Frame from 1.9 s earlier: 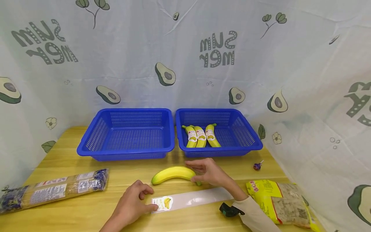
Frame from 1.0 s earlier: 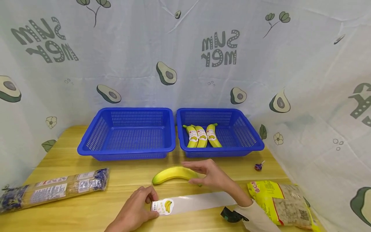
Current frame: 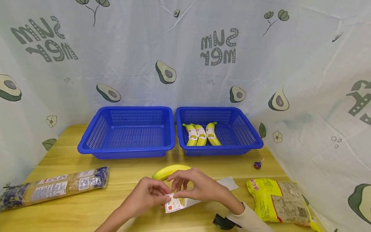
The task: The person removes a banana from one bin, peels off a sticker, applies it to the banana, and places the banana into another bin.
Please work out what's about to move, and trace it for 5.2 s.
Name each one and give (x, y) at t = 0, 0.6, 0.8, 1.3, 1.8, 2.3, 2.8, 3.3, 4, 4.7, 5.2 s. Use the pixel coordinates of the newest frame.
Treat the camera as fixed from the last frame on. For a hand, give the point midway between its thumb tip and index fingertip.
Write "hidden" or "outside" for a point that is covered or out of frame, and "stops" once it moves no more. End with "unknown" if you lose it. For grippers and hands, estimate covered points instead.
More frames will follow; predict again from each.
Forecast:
white banana label sticker: (176, 203) (179, 194) (180, 194) (181, 197) (180, 198) (180, 197) (177, 200) (182, 202) (186, 200) (182, 191) (177, 180)
white sticker backing strip: (201, 195) (204, 192) (204, 192) (206, 199) (206, 201) (206, 200) (201, 201) (200, 202) (202, 210) stops
left hand: (177, 200) (176, 190) (177, 190) (178, 190) (179, 192) (177, 193) (172, 199) (168, 203) (178, 196) (180, 193) (176, 183)
right hand: (177, 192) (182, 189) (183, 189) (182, 191) (181, 192) (183, 195) (185, 198) (186, 196) (184, 194) (187, 186) (190, 177)

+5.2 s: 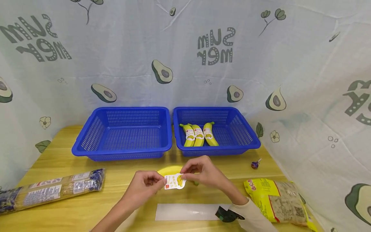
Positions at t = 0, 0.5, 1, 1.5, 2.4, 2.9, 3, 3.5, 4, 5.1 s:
yellow banana: (173, 170) (173, 170) (173, 170) (173, 170) (173, 170) (173, 170) (173, 170) (173, 170) (173, 171) (180, 181)
white banana label sticker: (174, 182) (174, 176) (174, 171) (173, 170) (173, 170) (173, 171) (173, 171) (173, 171) (173, 171) (178, 179)
left hand: (173, 185) (173, 178) (173, 174) (171, 173) (171, 174) (173, 172) (174, 172) (173, 173) (170, 175) (173, 177)
right hand: (187, 178) (188, 172) (188, 168) (186, 167) (185, 167) (183, 169) (183, 170) (183, 172) stops

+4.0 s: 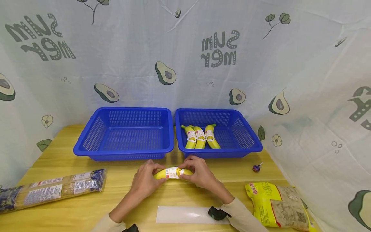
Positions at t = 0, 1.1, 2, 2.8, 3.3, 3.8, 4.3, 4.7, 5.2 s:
yellow banana: (174, 173) (181, 183) (183, 185) (190, 188) (200, 185) (202, 174) (199, 157) (200, 151) (202, 141)
white banana label sticker: (174, 173) (179, 181) (180, 183) (188, 186) (199, 184) (201, 173) (199, 157) (200, 151) (203, 141)
left hand: (172, 177) (175, 179) (180, 178) (179, 163) (181, 158) (183, 155) (186, 150) stops
right hand: (185, 174) (183, 175) (183, 177) (191, 179) (201, 176) (204, 165) (205, 149) (206, 144) (210, 134)

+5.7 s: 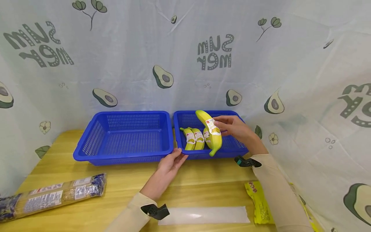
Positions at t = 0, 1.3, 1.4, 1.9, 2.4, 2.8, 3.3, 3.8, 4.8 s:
yellow banana: (212, 129) (218, 124) (218, 124) (218, 129) (221, 132) (222, 134) stops
white banana label sticker: (213, 127) (217, 122) (218, 122) (218, 127) (221, 131) (222, 133) stops
right hand: (219, 122) (226, 118) (226, 120) (226, 124) (229, 129) (230, 133) stops

